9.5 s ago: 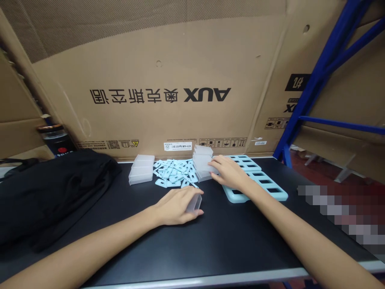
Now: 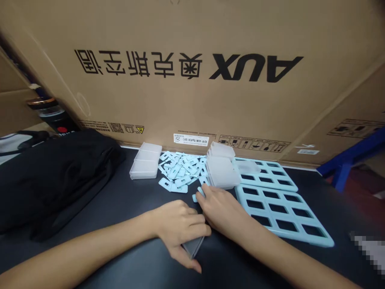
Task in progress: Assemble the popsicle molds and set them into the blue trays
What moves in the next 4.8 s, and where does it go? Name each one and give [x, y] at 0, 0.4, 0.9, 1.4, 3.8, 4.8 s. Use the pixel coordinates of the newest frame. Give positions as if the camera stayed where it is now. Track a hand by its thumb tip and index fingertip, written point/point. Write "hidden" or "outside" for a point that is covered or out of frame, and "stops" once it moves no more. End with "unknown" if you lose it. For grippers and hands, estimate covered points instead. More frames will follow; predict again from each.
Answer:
translucent popsicle mold cup: [192, 243] [182, 247] [202, 239] [197, 237] [203, 234] [203, 233]
blue slotted mold lid: [199, 195] [181, 194] [220, 226] [205, 238] [211, 235] [211, 234]
left hand: [201, 280]/[206, 233] [193, 284]/[197, 234] [221, 287]/[211, 222] [215, 277]/[218, 221] [217, 250]/[217, 230] [218, 250]/[217, 229]
right hand: [206, 202]/[203, 204] [187, 198]/[187, 201] [225, 221]/[219, 203] [209, 227]/[208, 210] outside outside

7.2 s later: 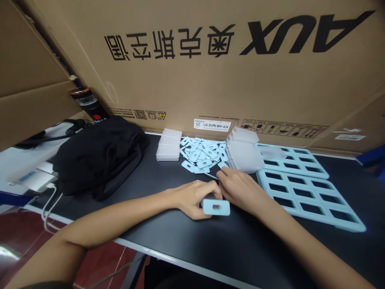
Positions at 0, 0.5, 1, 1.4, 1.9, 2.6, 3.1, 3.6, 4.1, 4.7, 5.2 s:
translucent popsicle mold cup: [209, 202] [235, 209] [234, 213] [324, 159] [363, 159] [268, 142] stops
blue slotted mold lid: [216, 207] [251, 210] [249, 216] [365, 157] outside [275, 136] stops
blue popsicle stick: [212, 177] [252, 172] [313, 164] outside outside [279, 131] stops
translucent popsicle mold cup: [272, 153] [272, 153] [272, 153] [272, 153] [314, 161] [224, 204] [225, 204] [221, 202] [223, 201] stops
left hand: [212, 215]/[218, 200] [251, 225]/[249, 201] [237, 227]/[253, 201] [266, 208]/[274, 196] [300, 169]/[312, 160] [219, 213]/[222, 201] [219, 212]/[223, 200] [217, 210]/[223, 200] stops

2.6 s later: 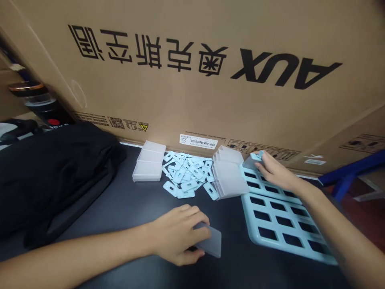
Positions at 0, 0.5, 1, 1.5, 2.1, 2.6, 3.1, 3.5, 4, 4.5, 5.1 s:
translucent popsicle mold cup: [208, 240] [209, 239] [204, 237] [208, 237] [208, 236] [208, 237] [209, 224] [232, 257] [213, 275] [209, 239] [204, 239]
blue slotted mold lid: hidden hidden hidden hidden hidden hidden [214, 198] [214, 198] [214, 205] [232, 217] [216, 246]
left hand: [202, 254]/[206, 236] [202, 253]/[207, 235] [200, 250]/[206, 235] [200, 248]/[207, 236] [200, 248]/[208, 234] [200, 247]/[208, 235] [203, 239]/[209, 224] outside/[236, 242] outside/[226, 269] [222, 265]/[209, 228] [221, 269]/[219, 241]
right hand: [257, 164]/[254, 159] [263, 155]/[254, 158] [287, 168]/[284, 155] outside outside outside [382, 280]/outside [236, 276]/[227, 240] [215, 219]/[216, 218] [233, 218]/[225, 206] [221, 240]/[217, 242]

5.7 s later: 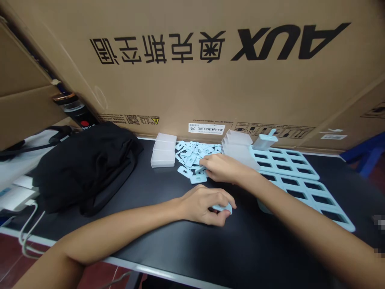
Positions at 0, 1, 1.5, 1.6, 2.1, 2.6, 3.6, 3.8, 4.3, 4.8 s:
translucent popsicle mold cup: [215, 209] [216, 196] [224, 190] [224, 191] [228, 199] [226, 197] [280, 144] [280, 143] [280, 145] [293, 149]
blue slotted mold lid: [223, 208] [229, 195] [237, 187] [239, 189] [245, 196] [244, 193] [287, 137] [285, 137] [286, 139] [300, 143]
blue popsicle stick: [197, 167] [255, 183] [272, 189] [274, 188] [265, 191] [258, 188] [293, 133] [292, 132] [294, 134] [306, 137]
left hand: [226, 213]/[223, 208] [224, 203]/[239, 189] [233, 201]/[238, 187] [233, 203]/[237, 188] [235, 210]/[238, 195] [235, 210]/[237, 195] [237, 209]/[239, 202] [235, 209]/[237, 203] [233, 188]/[230, 178] [238, 181]/[227, 171]
right hand: [210, 166]/[206, 167] [266, 184]/[275, 197] [273, 181]/[274, 187] [276, 182]/[278, 187] [260, 200]/[246, 199] [249, 204]/[240, 192] [289, 143]/[290, 139] [289, 140]/[290, 139] [295, 140]/[298, 135] [258, 174]/[249, 163]

